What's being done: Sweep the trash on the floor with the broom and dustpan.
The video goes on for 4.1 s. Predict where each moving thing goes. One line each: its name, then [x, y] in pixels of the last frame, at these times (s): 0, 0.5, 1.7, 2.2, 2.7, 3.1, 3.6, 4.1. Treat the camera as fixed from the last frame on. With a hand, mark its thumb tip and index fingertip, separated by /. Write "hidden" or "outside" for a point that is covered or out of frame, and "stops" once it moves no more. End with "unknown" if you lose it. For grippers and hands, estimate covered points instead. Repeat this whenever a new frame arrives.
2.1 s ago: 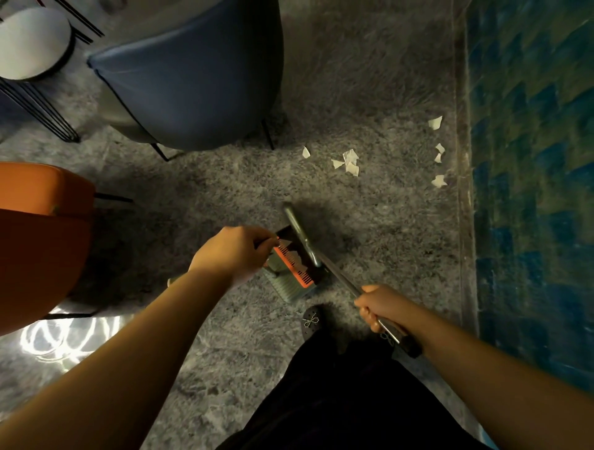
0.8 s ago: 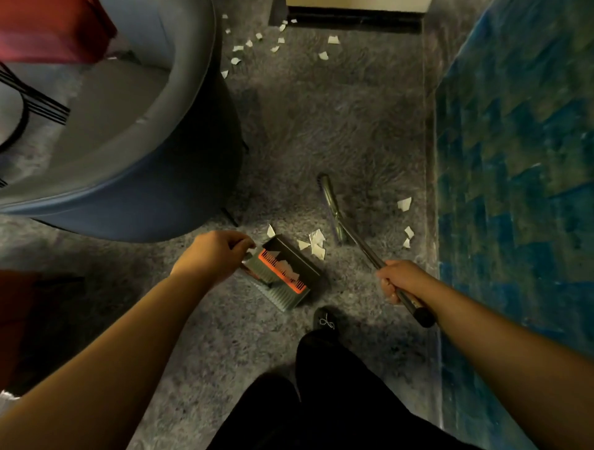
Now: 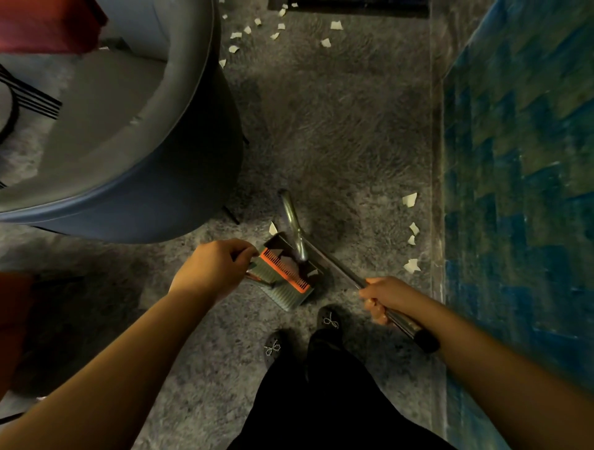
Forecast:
long-handled broom: [329, 260] [348, 252] [257, 243] [285, 236] [360, 285] [466, 313] [461, 261] [451, 226]
green dustpan with orange comb: [286, 273] [274, 272] [214, 263] [217, 275] [285, 287] [372, 280] [415, 217] [397, 171]
bunch of white paper scraps: [289, 263] [289, 266] [261, 261] [262, 263] [307, 258] [349, 257] [357, 229] [355, 211]
left hand: [249, 249]/[258, 253] [234, 258]/[242, 262] [177, 256]/[187, 257] [177, 263]/[187, 265] [244, 258]/[250, 270] [341, 244]/[345, 248] [376, 189]/[380, 193] [364, 141]/[367, 147]
right hand: [360, 295]/[360, 282] [364, 282]/[362, 271] [282, 262]/[284, 263] [303, 264]/[301, 263] [373, 335]/[371, 336] [467, 359]/[471, 360] [462, 302]/[467, 306] [455, 256]/[452, 258]

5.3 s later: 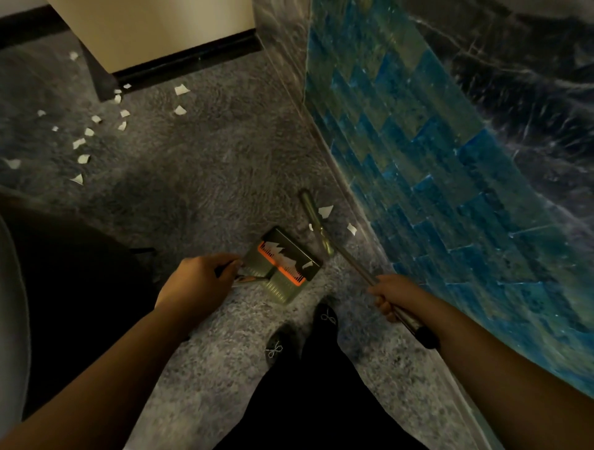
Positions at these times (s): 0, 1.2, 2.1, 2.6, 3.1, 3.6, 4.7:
long-handled broom: [353, 264] [364, 247] [365, 251] [365, 228] [338, 259] [360, 246] [317, 260]
green dustpan with orange comb: [281, 265] [271, 260] [279, 260] [276, 253] [260, 276] [257, 282] [245, 282]
bunch of white paper scraps: [283, 258] [273, 254] [280, 254] [278, 247] [261, 269] [258, 275] [245, 272]
left hand: [234, 261]/[242, 259] [222, 256]/[228, 253] [235, 253]/[241, 242] [231, 254]/[235, 242] [216, 275]/[221, 261] [218, 273]/[223, 269] [216, 270]/[219, 257]
right hand: [374, 292]/[368, 288] [384, 272]/[382, 277] [386, 278]/[381, 277] [389, 264]/[385, 264] [364, 287]/[359, 282] [384, 277]/[382, 281] [343, 293]/[339, 297]

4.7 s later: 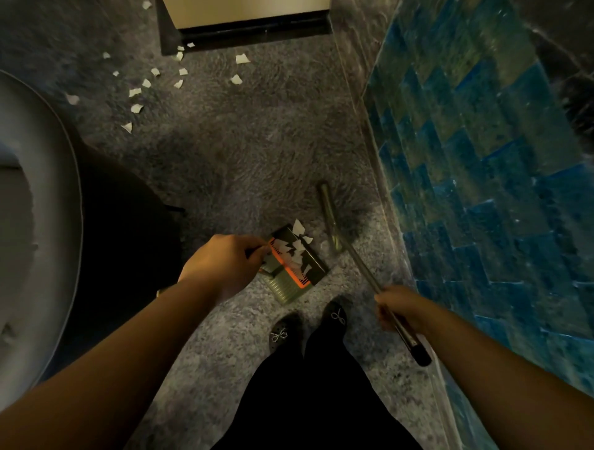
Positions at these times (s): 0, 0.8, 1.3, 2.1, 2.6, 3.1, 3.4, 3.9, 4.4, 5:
long-handled broom: [357, 260] [350, 237] [337, 261] [344, 263] [392, 281] outside outside outside outside hidden
green dustpan with orange comb: [291, 265] [292, 260] [295, 263] [301, 272] [332, 308] outside outside outside hidden hidden
bunch of white paper scraps: [293, 255] [294, 252] [294, 255] [299, 259] [342, 298] outside outside outside hidden hidden
left hand: [265, 246]/[272, 234] [266, 250]/[272, 241] [268, 249]/[272, 246] [279, 254]/[283, 244] [318, 261]/[321, 266] [382, 437]/outside outside outside unknown
right hand: [378, 300]/[373, 302] [370, 270]/[368, 252] [370, 304]/[366, 282] [370, 296]/[365, 274] [424, 337]/[409, 313] outside outside outside outside unknown

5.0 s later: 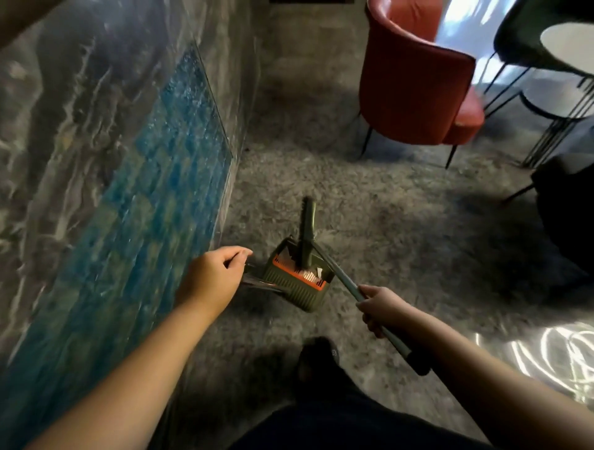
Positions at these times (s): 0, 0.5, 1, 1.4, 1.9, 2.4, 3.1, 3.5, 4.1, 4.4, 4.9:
long-handled broom: [336, 269] [316, 138] [304, 54] [310, 6] outside outside outside outside outside outside outside
green dustpan with orange comb: [298, 276] [282, 119] [276, 24] outside outside outside outside outside outside outside outside
bunch of white paper scraps: [301, 268] [283, 114] [278, 20] outside outside outside outside outside outside outside outside
left hand: [241, 251]/[250, 249] [242, 92]/[248, 96] [259, 8]/[257, 14] outside outside outside outside outside outside outside outside
right hand: [362, 306]/[349, 295] [328, 151]/[324, 147] [310, 65]/[308, 64] [318, 15]/[314, 17] outside outside outside outside outside outside outside

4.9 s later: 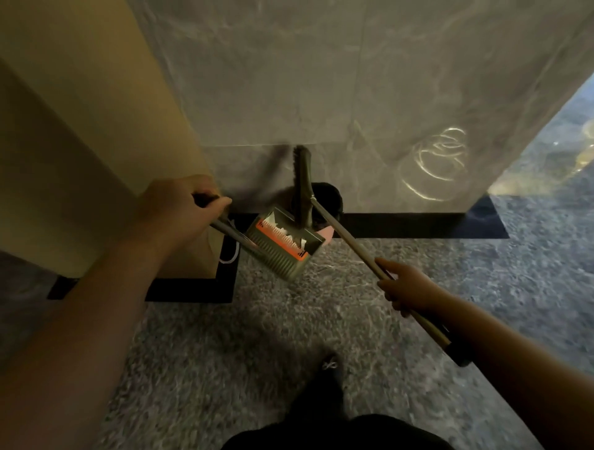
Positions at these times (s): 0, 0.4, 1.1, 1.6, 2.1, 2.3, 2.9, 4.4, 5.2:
long-handled broom: [347, 237] [369, 187] [419, 152] [421, 132] [435, 111] [430, 109] [438, 105] [438, 111] [444, 111]
green dustpan with orange comb: [283, 243] [341, 169] [411, 127] [422, 111] [443, 85] [447, 76] [453, 73] [455, 74] [460, 68]
bunch of white paper scraps: [286, 235] [341, 161] [410, 122] [422, 107] [443, 82] [447, 73] [452, 69] [461, 76] [468, 76]
left hand: [230, 196]/[223, 197] [296, 126]/[286, 131] [375, 93]/[369, 96] [395, 81]/[390, 84] [428, 63]/[422, 63] [442, 53]/[423, 63] [450, 50]/[426, 53] [455, 52]/[435, 54] [464, 45]/[443, 47]
right hand: [378, 277]/[372, 253] [403, 221]/[394, 202] [461, 174]/[441, 160] [465, 145]/[443, 139] [472, 119]/[456, 121] [469, 119]/[452, 120] [470, 114]/[457, 116] [472, 120]/[462, 124] [476, 121]/[467, 125]

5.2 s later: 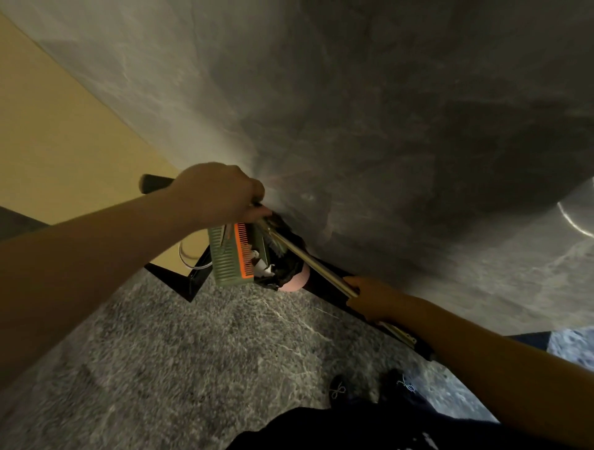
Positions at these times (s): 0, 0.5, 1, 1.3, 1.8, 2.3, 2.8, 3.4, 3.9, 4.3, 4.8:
long-handled broom: [311, 262] [317, 265] [317, 262] [321, 263] [319, 266] [233, 284] [104, 383] outside outside outside outside
green dustpan with orange comb: [241, 252] [249, 258] [253, 251] [261, 249] [251, 246] [137, 331] outside outside outside outside outside
bunch of white paper scraps: [260, 264] [262, 259] [265, 254] [282, 256] hidden hidden hidden hidden hidden hidden hidden
left hand: [275, 211]/[256, 199] [290, 228]/[274, 215] [306, 210]/[283, 196] [312, 207]/[291, 194] [285, 198]/[263, 190] [98, 264]/[86, 254] outside outside outside outside outside
right hand: [346, 300]/[345, 293] [348, 298]/[343, 291] [351, 298]/[352, 299] [351, 299]/[357, 299] [354, 305]/[352, 304] [280, 317]/[264, 310] [151, 399]/[145, 405] [20, 440]/[21, 436] outside outside outside

